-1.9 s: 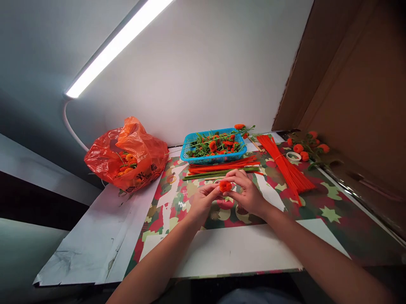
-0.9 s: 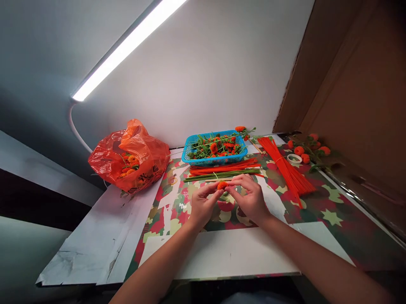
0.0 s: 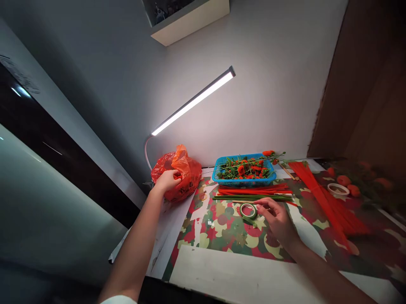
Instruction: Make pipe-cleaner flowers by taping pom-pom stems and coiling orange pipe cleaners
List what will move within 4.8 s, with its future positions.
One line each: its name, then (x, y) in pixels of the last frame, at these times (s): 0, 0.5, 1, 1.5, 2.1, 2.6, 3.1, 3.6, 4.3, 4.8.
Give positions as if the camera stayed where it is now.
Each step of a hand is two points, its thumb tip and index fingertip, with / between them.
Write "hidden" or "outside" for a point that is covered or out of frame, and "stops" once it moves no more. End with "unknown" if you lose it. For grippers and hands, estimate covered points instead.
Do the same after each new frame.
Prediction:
orange pipe cleaner: hidden hidden hidden (257, 172) (274, 205) (286, 262) (217, 234) (188, 209) (206, 228) (206, 228)
orange pipe cleaner: hidden hidden hidden (257, 180) (278, 203) (293, 269) (299, 257) (312, 192) (305, 235) (307, 236)
left hand: (176, 177)/(177, 176) (231, 194)/(237, 192) (232, 190)/(233, 192) (231, 181)/(232, 182) (253, 216)/(248, 220) (258, 202)/(261, 208) (219, 176)/(222, 178) (226, 190)/(229, 193) (252, 215)/(250, 214) (250, 213)/(250, 216)
right hand: (257, 204)/(254, 205) (264, 199)/(262, 200) (260, 202)/(257, 203) (258, 199)/(257, 195) (281, 184)/(272, 182) (256, 200)/(252, 216) (280, 180)/(271, 193) (301, 184)/(290, 180) (251, 215)/(250, 224) (253, 215)/(253, 224)

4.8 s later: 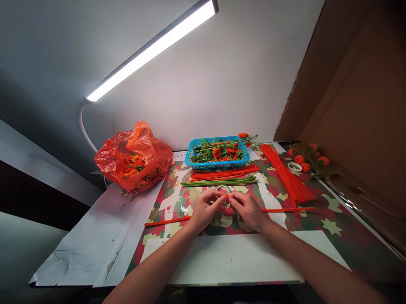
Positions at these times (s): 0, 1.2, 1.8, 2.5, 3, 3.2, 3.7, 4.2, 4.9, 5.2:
orange pipe cleaner: (178, 220) (180, 217) (182, 204) (172, 219) (171, 202) (172, 199) (178, 214) (183, 204) (183, 204) (182, 211)
orange pipe cleaner: (276, 211) (276, 211) (292, 213) (277, 204) (284, 213) (295, 218) (267, 227) (285, 218) (284, 205) (276, 204)
left hand: (226, 197)/(226, 199) (227, 201)/(227, 202) (226, 205)/(228, 206) (226, 204)/(220, 212) (221, 204)/(227, 204) (221, 208)/(228, 207) (222, 208)/(230, 204) (225, 205)/(225, 209) (225, 207)/(228, 208) (226, 207)/(225, 212)
right hand: (229, 198)/(229, 207) (228, 197)/(230, 210) (228, 203)/(231, 209) (228, 205)/(229, 211) (227, 205)/(233, 210) (225, 206)/(233, 210) (228, 203)/(239, 208) (230, 204)/(234, 210) stops

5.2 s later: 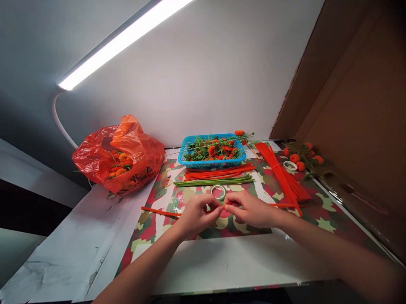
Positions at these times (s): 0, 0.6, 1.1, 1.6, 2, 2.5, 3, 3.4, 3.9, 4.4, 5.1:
orange pipe cleaner: (174, 215) (164, 222) (173, 208) (164, 228) (160, 229) (169, 217) (167, 224) (153, 244) (148, 246) (133, 255) (133, 260)
orange pipe cleaner: (274, 205) (258, 148) (278, 189) (274, 191) (275, 193) (277, 190) (278, 191) (269, 196) (265, 195) (263, 188) (262, 192)
left hand: (222, 209)/(221, 214) (220, 208)/(216, 213) (218, 204)/(217, 209) (217, 206)/(218, 213) (217, 206)/(217, 211) (218, 206)/(217, 210) (215, 205)/(216, 212) (215, 205)/(215, 210) (218, 206)/(217, 212) (220, 199)/(213, 211) (213, 207)/(215, 211)
right hand: (227, 207)/(232, 214) (225, 204)/(229, 207) (225, 204)/(231, 210) (231, 205)/(233, 212) (224, 205)/(233, 213) (222, 209)/(228, 210) (224, 209)/(226, 210) (226, 205)/(229, 208) (227, 203)/(232, 209) (226, 201)/(225, 205) (226, 202)/(231, 206)

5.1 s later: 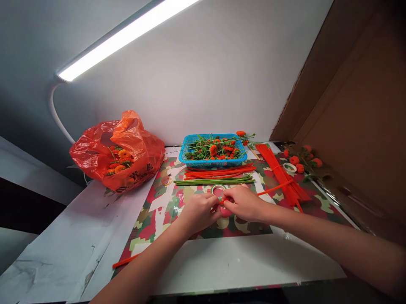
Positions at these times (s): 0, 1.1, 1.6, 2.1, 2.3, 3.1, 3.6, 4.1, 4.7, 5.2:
orange pipe cleaner: (132, 259) (189, 233) (182, 246) (181, 251) (181, 250) (183, 240) (181, 239) (182, 243) (230, 207) (222, 202)
orange pipe cleaner: (264, 193) (263, 192) (263, 191) (263, 191) (263, 191) (264, 191) (264, 189) (262, 191) (368, 146) (304, 180)
left hand: (214, 207)/(215, 210) (218, 205)/(218, 210) (215, 212)/(215, 218) (215, 213)/(216, 219) (215, 213)/(215, 219) (218, 207)/(216, 211) (224, 205)/(219, 211) (228, 228)/(222, 233) (216, 211)/(212, 225) (200, 185)/(204, 186)
right hand: (228, 202)/(233, 206) (227, 200)/(225, 206) (226, 206)/(229, 212) (226, 206)/(228, 213) (226, 206)/(229, 212) (226, 202)/(227, 208) (226, 203)/(227, 209) (235, 220)/(234, 230) (265, 182)/(272, 192) (248, 190)/(245, 190)

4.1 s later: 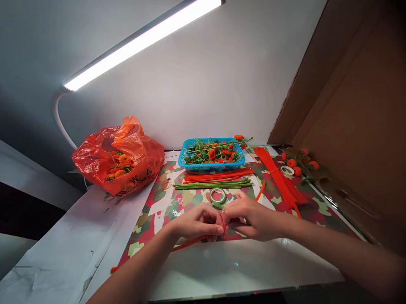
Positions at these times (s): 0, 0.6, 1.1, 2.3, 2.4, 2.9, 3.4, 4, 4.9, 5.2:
orange pipe cleaner: (181, 247) (228, 210) (221, 205) (251, 209) (250, 208) (250, 208) (250, 206) (249, 206) (217, 218) (246, 193)
orange pipe cleaner: (259, 194) (357, 150) (301, 183) (296, 186) (294, 186) (294, 185) (294, 185) (294, 185) (298, 183) (295, 185)
thin wooden stick: hidden hidden hidden (214, 172) (215, 173) (204, 176) (206, 175) (209, 176) (227, 229) (220, 213)
left hand: (226, 231)/(220, 237) (214, 215)/(211, 229) (200, 189)/(203, 189) (202, 186)/(202, 184) (205, 189)/(205, 186) (206, 189)/(204, 188) (206, 190)/(205, 189) (205, 188)/(203, 189) (212, 227)/(210, 228) (212, 212)/(209, 216)
right hand: (233, 224)/(232, 234) (262, 185)/(269, 196) (246, 194)/(243, 193) (219, 190)/(214, 192) (218, 191)/(213, 194) (217, 193)/(214, 199) (216, 195)/(214, 201) (216, 195)/(215, 202) (222, 212)/(221, 221) (218, 207)/(220, 215)

